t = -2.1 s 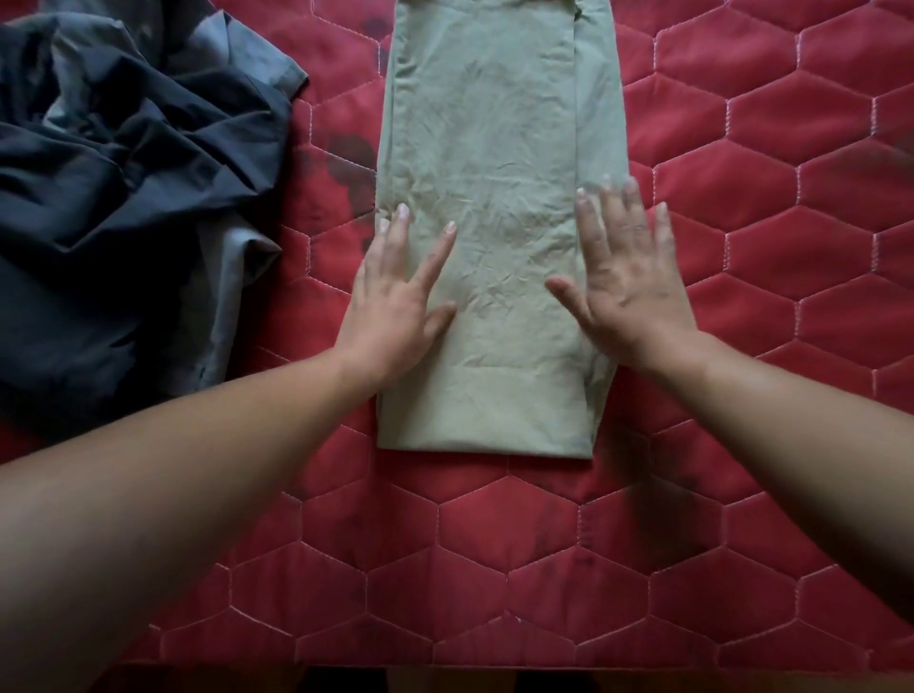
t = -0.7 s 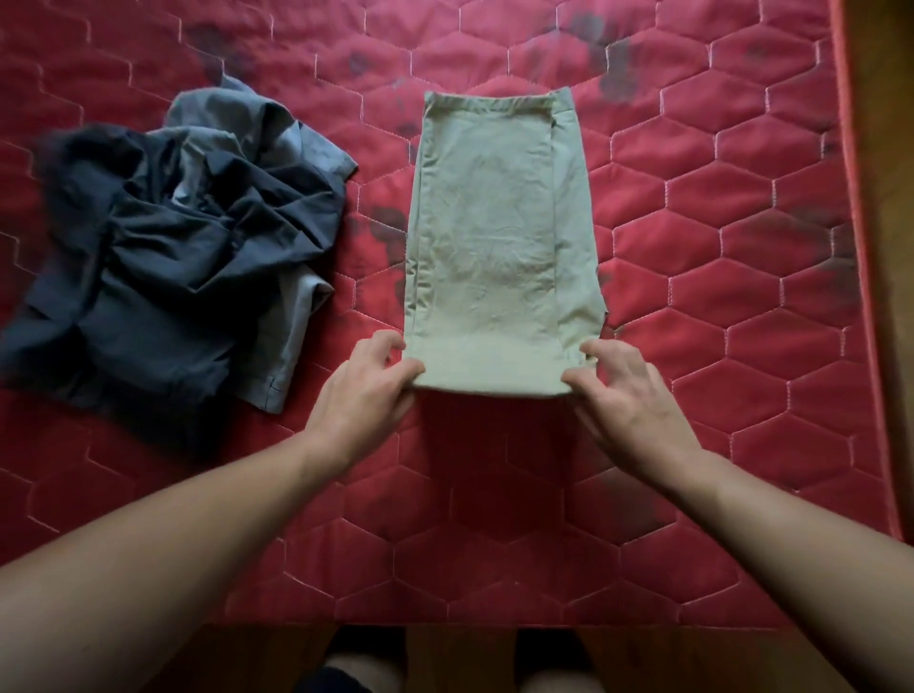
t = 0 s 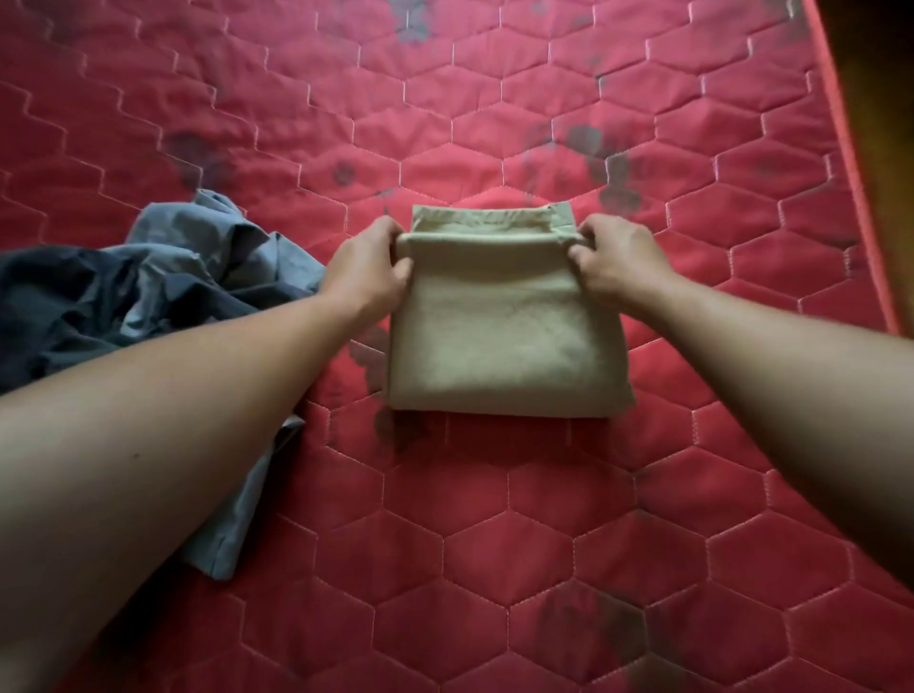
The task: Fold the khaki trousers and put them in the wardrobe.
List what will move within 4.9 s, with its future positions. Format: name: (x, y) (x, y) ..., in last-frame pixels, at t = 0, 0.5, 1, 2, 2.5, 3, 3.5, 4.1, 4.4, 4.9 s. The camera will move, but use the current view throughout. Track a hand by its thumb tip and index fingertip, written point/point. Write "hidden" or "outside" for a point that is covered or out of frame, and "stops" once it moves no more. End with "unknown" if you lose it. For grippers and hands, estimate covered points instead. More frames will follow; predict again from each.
khaki trousers: (506, 317) (502, 294) (498, 290) (494, 300) (503, 319) (493, 573) (521, 311) (496, 410) stops
left hand: (407, 259)/(403, 244) (418, 209)/(412, 200) (424, 211)/(415, 199) (470, 266)/(458, 217) (487, 269)/(458, 221) (429, 496)/(427, 469) (416, 402)/(421, 347) (472, 460)/(465, 402) (471, 453)/(467, 400) (463, 409)/(454, 348)
right hand: (572, 242)/(578, 242) (569, 205)/(570, 208) (558, 211)/(567, 203) (497, 272)/(517, 223) (488, 269)/(513, 221) (533, 508)/(532, 469) (612, 380)/(605, 342) (491, 466)/(515, 399) (489, 446)/(515, 388) (498, 396)/(519, 338)

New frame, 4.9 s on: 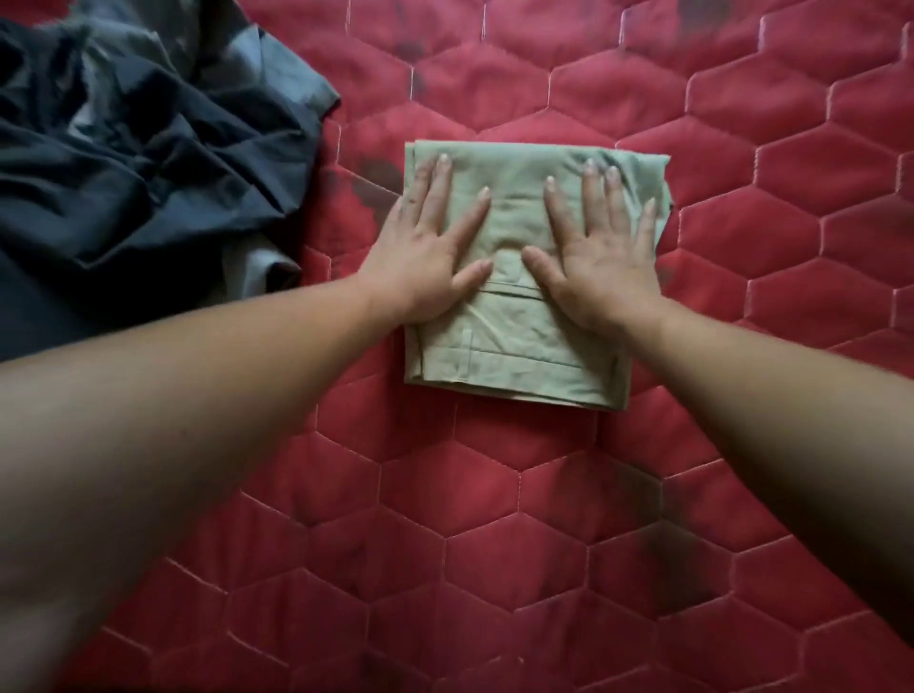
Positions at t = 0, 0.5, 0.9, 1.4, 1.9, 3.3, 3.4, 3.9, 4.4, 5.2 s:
khaki trousers: (523, 272) (529, 270) (520, 298) hidden hidden hidden hidden hidden hidden hidden
left hand: (488, 262)/(480, 191) (432, 285)/(444, 251) (418, 333)/(439, 280) unknown
right hand: (529, 250)/(559, 184) (596, 307)/(612, 268) (620, 364)/(588, 287) unknown

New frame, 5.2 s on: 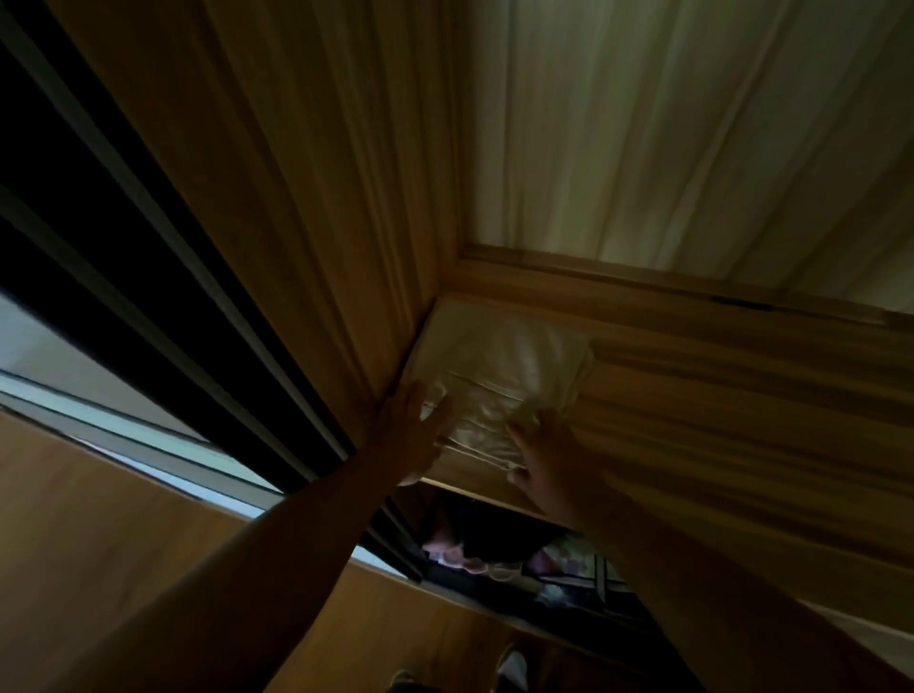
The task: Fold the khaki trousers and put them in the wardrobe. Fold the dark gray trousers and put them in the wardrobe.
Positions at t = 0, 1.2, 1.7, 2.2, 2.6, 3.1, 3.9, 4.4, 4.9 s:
khaki trousers: (496, 379) (497, 351) (497, 351) hidden hidden hidden hidden hidden hidden
left hand: (442, 447)/(448, 392) (446, 445)/(436, 398) (301, 651)/(304, 625) outside unknown
right hand: (508, 468)/(507, 418) (500, 433)/(497, 400) (344, 617)/(346, 594) outside outside outside unknown

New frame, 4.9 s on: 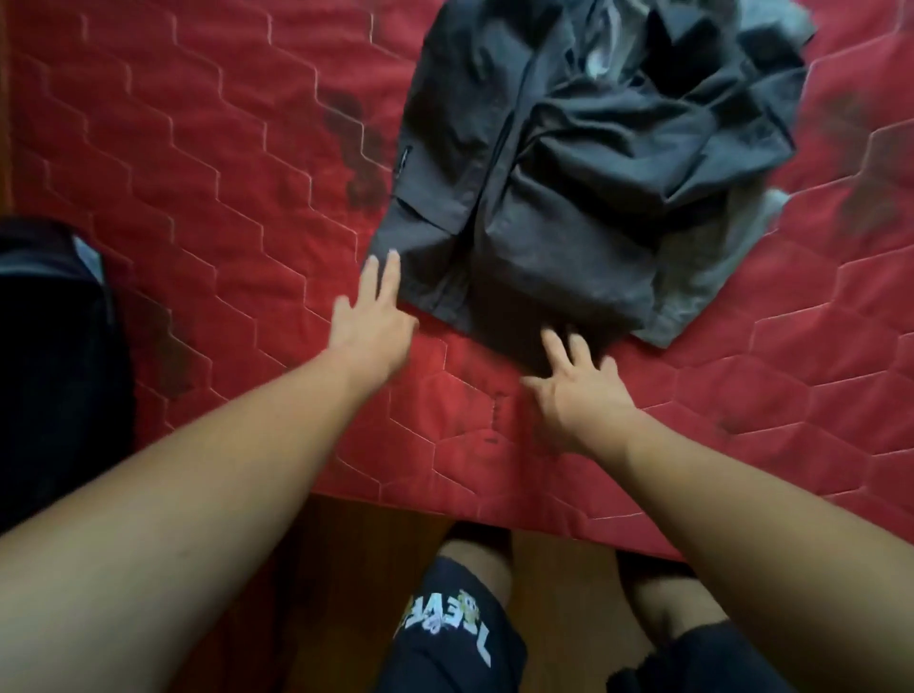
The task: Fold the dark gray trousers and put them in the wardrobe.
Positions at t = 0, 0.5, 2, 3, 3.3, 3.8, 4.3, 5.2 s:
left hand: (399, 333)/(412, 326) (410, 266)/(414, 258) unknown
right hand: (541, 403)/(523, 380) (598, 365)/(593, 361) unknown

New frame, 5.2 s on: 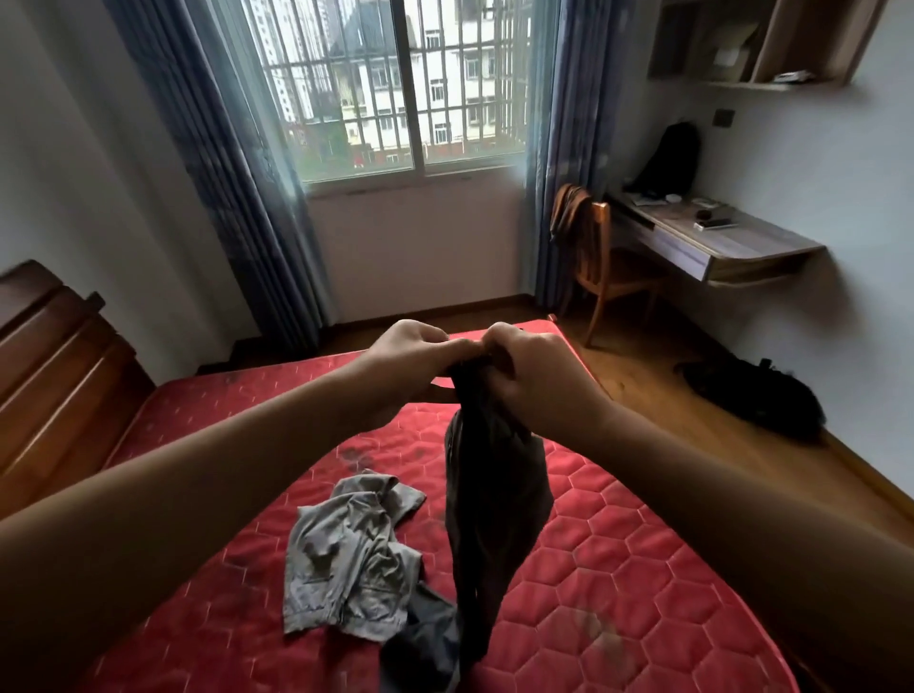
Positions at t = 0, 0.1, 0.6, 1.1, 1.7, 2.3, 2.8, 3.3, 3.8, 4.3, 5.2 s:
dark gray trousers: (493, 493) (493, 496) (467, 530) (394, 535) (291, 489) (284, 471) (337, 466) (412, 407) (486, 315) (508, 323) (429, 345)
left hand: (485, 344)/(468, 373) (472, 365)/(468, 372) (426, 409)/(427, 420) (345, 398)/(347, 402) (238, 342)/(235, 349) (245, 332)/(242, 337) (312, 365)/(315, 347) (394, 305)/(391, 282) (413, 200)/(381, 189) (478, 214)/(468, 197) (410, 226)/(405, 203)
right hand: (484, 364)/(478, 357) (481, 372)/(476, 362) (487, 378)/(486, 372) (425, 408)/(425, 402) (360, 420)/(349, 357) (360, 373)/(346, 352) (418, 354)/(408, 340) (484, 312)/(492, 310) (505, 177)/(511, 163) (551, 287)/(555, 302) (491, 330)/(470, 341)

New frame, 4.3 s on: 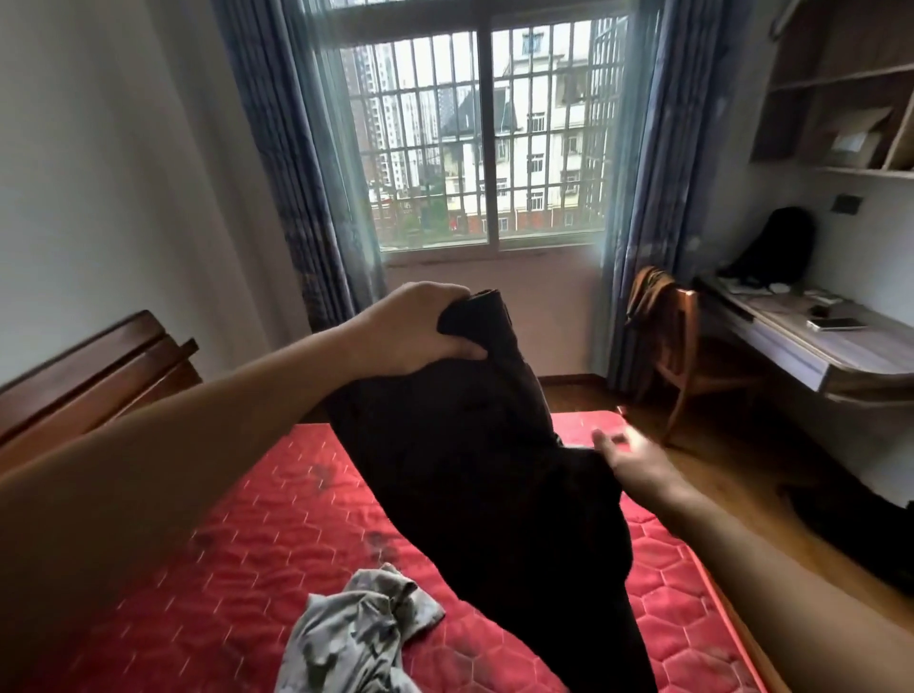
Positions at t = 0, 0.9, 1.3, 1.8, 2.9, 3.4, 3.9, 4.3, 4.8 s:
dark gray trousers: (507, 500) (411, 503) (436, 494) (443, 493) (415, 497) (439, 527) (486, 523) (473, 572) outside
left hand: (484, 356)/(476, 334) (398, 367)/(390, 344) (370, 360)/(370, 330) (394, 346)/(397, 322) (402, 345)/(398, 323) (444, 401)/(430, 365) (377, 403)/(378, 383) (364, 378)/(364, 334) (268, 413)/(297, 355)
right hand: (589, 428)/(597, 441) (506, 475)/(480, 484) (549, 471)/(539, 453) (556, 490)/(550, 491) (527, 515)/(522, 512) (454, 361)/(469, 359) (524, 366)/(512, 334) (586, 336)/(583, 279) (625, 360)/(625, 285)

